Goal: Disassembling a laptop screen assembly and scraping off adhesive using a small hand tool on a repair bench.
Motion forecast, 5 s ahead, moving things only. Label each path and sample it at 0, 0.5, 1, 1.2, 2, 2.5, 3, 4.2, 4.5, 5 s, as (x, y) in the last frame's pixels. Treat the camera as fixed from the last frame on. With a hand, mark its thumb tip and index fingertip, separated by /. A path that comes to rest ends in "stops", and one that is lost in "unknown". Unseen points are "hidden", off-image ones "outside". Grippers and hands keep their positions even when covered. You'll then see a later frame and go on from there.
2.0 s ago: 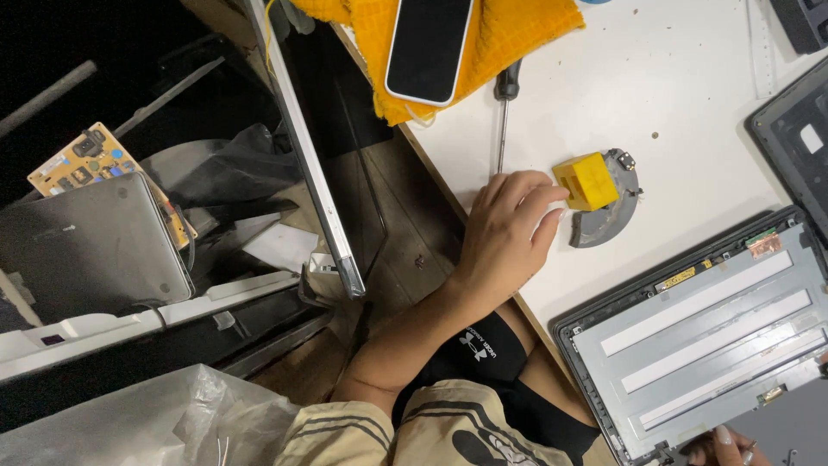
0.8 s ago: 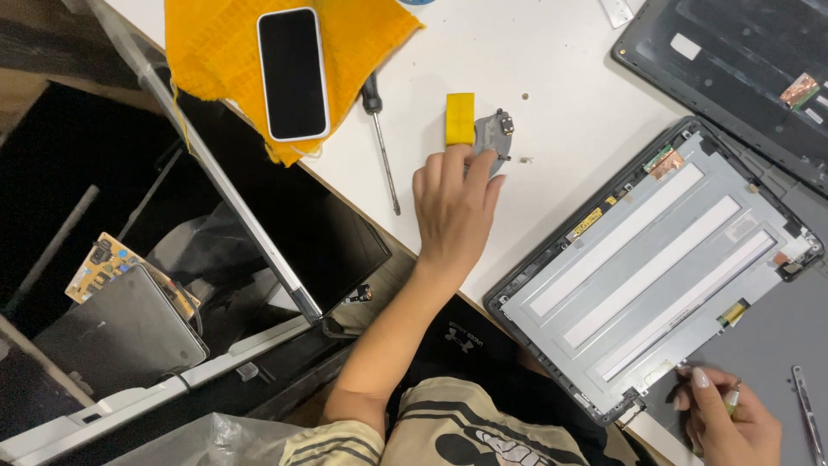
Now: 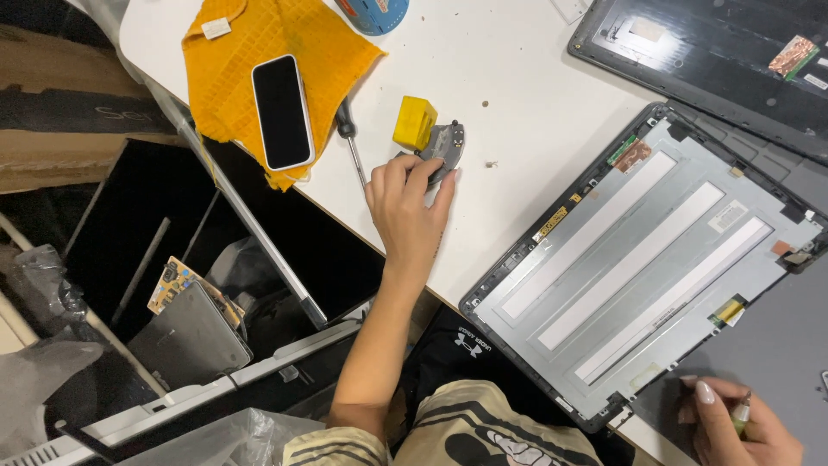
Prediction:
green precision screwdriver: (741, 416) (740, 412) (743, 404) (741, 408) (740, 453) outside outside outside outside outside
left hand: (453, 171)/(439, 161) (433, 181)/(410, 160) (437, 177)/(411, 155) (424, 166)/(410, 158) (418, 156)/(420, 153) (420, 162)/(422, 158) (427, 168)/(430, 164) (611, 450)/(623, 446) (614, 456)/(631, 455) (614, 454)/(634, 458)
right hand: (699, 383)/(686, 384) (697, 382)/(684, 384) (696, 380)/(684, 380) (695, 381)/(684, 381) (725, 437)/(716, 396) outside/(641, 443) outside/(632, 445) outside/(630, 458) outside/(629, 456) outside/(625, 453)

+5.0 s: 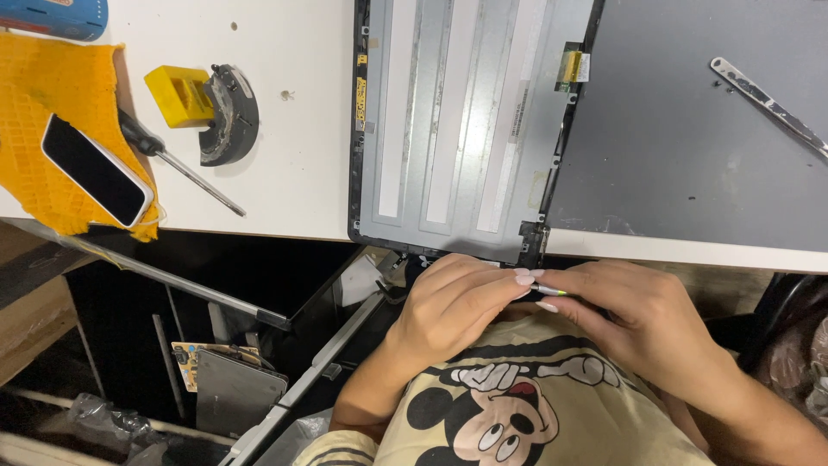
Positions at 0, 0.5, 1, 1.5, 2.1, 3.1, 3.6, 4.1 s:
green precision screwdriver: (559, 293) (572, 291) (596, 271) (595, 271) (588, 270) (575, 262) (558, 261) (563, 254)
left hand: (516, 286)/(524, 279) (527, 287)/(523, 264) (537, 277)/(521, 250) (544, 275)/(536, 254) (538, 266)/(530, 256) (537, 260)/(537, 259) (539, 261)/(537, 257) (551, 256)/(550, 238)
right hand: (548, 309)/(536, 277) (557, 307)/(544, 278) (577, 285)/(574, 254) (575, 282)/(573, 255) (571, 281)/(573, 258) (565, 276)/(582, 262) (570, 275)/(560, 268) (578, 265)/(563, 264)

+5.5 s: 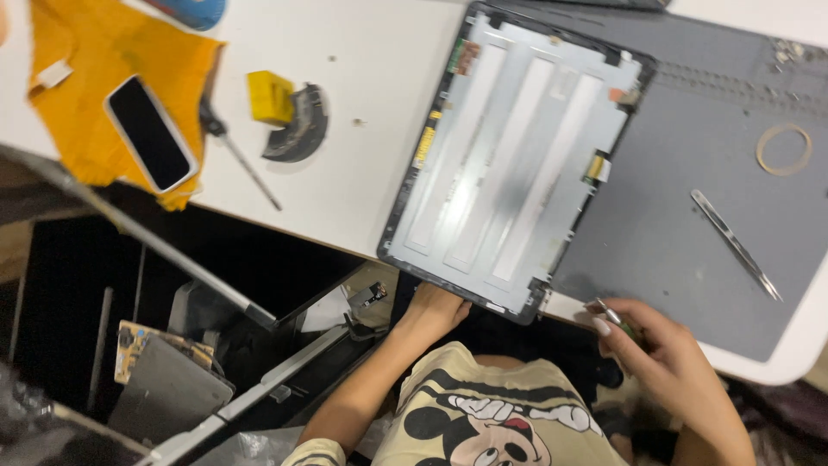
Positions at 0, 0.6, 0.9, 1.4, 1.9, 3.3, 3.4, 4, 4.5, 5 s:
green precision screwdriver: (621, 324) (636, 302) (649, 294) (653, 293) (649, 293) (647, 279) (654, 282) (709, 284) (671, 293) (653, 266)
left hand: (468, 305)/(462, 302) (298, 162)/(293, 154) (298, 125)/(285, 120) (325, 125)/(299, 119) (293, 129)/(290, 124) (307, 139)/(308, 122) (308, 138)/(310, 123) (310, 140)/(315, 126) (316, 130)/(320, 117) (316, 132)/(322, 118)
right hand: (604, 328)/(589, 312) (639, 260)/(627, 234) (653, 264)/(655, 232) (652, 262)/(653, 231) (652, 258)/(650, 231) (668, 263)/(642, 235) (677, 273)/(654, 234) (679, 270)/(666, 250) (645, 275)/(632, 277) (629, 261)/(623, 274)

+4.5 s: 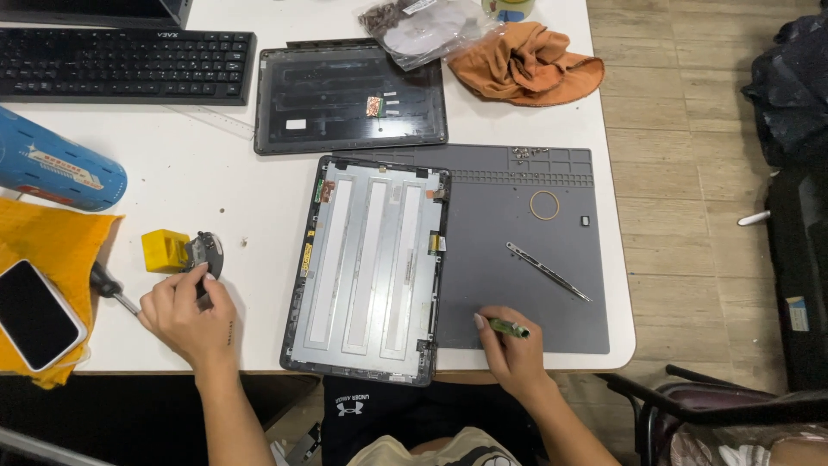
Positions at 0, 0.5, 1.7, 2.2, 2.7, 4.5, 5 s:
green precision screwdriver: (505, 326) (489, 310) (509, 340) (511, 349) (522, 351) (520, 345) (522, 341)
left hand: (200, 277)/(202, 265) (200, 278)/(204, 266) (200, 279)/(203, 266) (188, 291)/(194, 276) (196, 300)/(199, 282) unknown
right hand: (482, 318)/(478, 323) (472, 312)/(473, 324) (480, 311)/(492, 317) (475, 321)/(489, 334) (485, 322)/(500, 337) (489, 307)/(478, 314) (495, 308)/(485, 310)

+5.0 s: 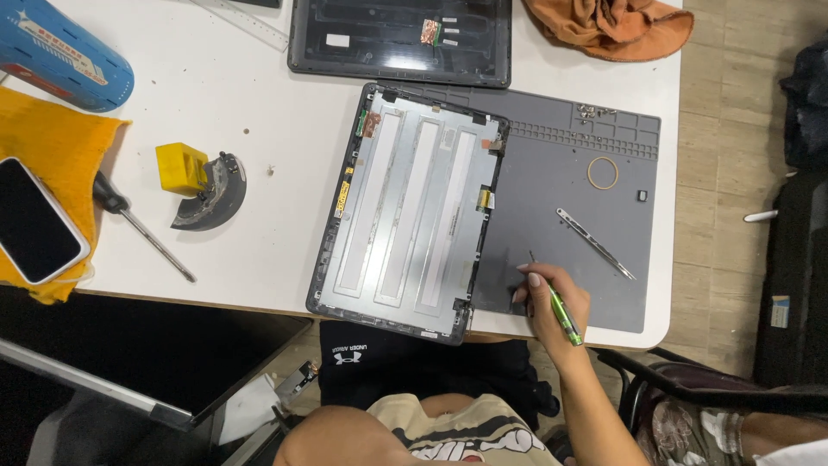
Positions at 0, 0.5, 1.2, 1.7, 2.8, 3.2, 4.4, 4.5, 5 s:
laptop screen assembly with silver back and black frame: (410, 211) (410, 211) (404, 213) (402, 223) (426, 209) (427, 209) (408, 235) stops
green precision screwdriver: (559, 308) (586, 237) (508, 123) (550, 171) (559, 263) (555, 276) (418, 351) (418, 344) (426, 332)
right hand: (535, 271)/(521, 272) (558, 204)/(556, 216) (478, 100)/(489, 117) (521, 140)/(525, 158) (538, 235)/(547, 234) (530, 248)/(538, 239) (391, 350)/(403, 333) (393, 340)/(402, 327) (412, 323)/(422, 320)

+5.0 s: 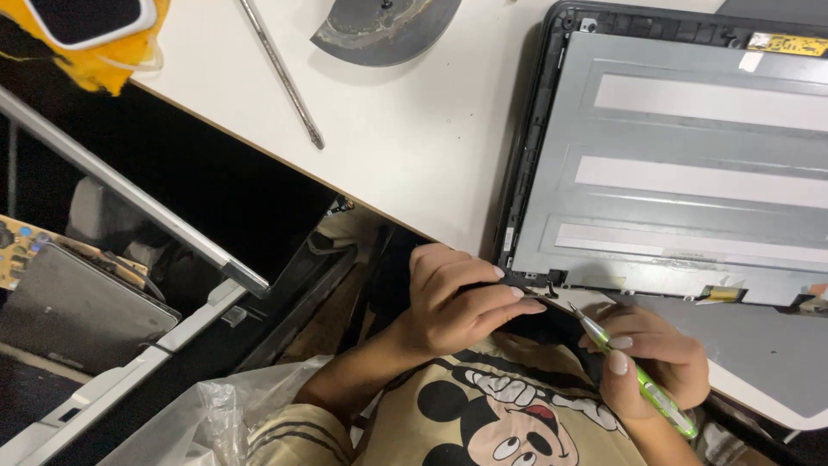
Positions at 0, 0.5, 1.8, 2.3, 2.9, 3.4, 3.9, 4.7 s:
green precision screwdriver: (638, 375) (603, 360) (619, 329) (576, 383) (546, 368) (545, 371) (546, 372) (553, 370)
left hand: (545, 303)/(513, 291) (533, 293)/(502, 272) (479, 263)/(498, 272) (526, 296)/(530, 290) (530, 291)/(533, 293) (528, 291)/(530, 293) (525, 294)/(528, 296) (530, 286)/(532, 295)
right hand: (621, 351)/(629, 346) (592, 351)/(599, 344) (620, 349)/(628, 318) (558, 382)/(556, 371) (531, 367)/(543, 357) (531, 369)/(543, 358) (531, 368)/(542, 356) (530, 360)/(516, 352)

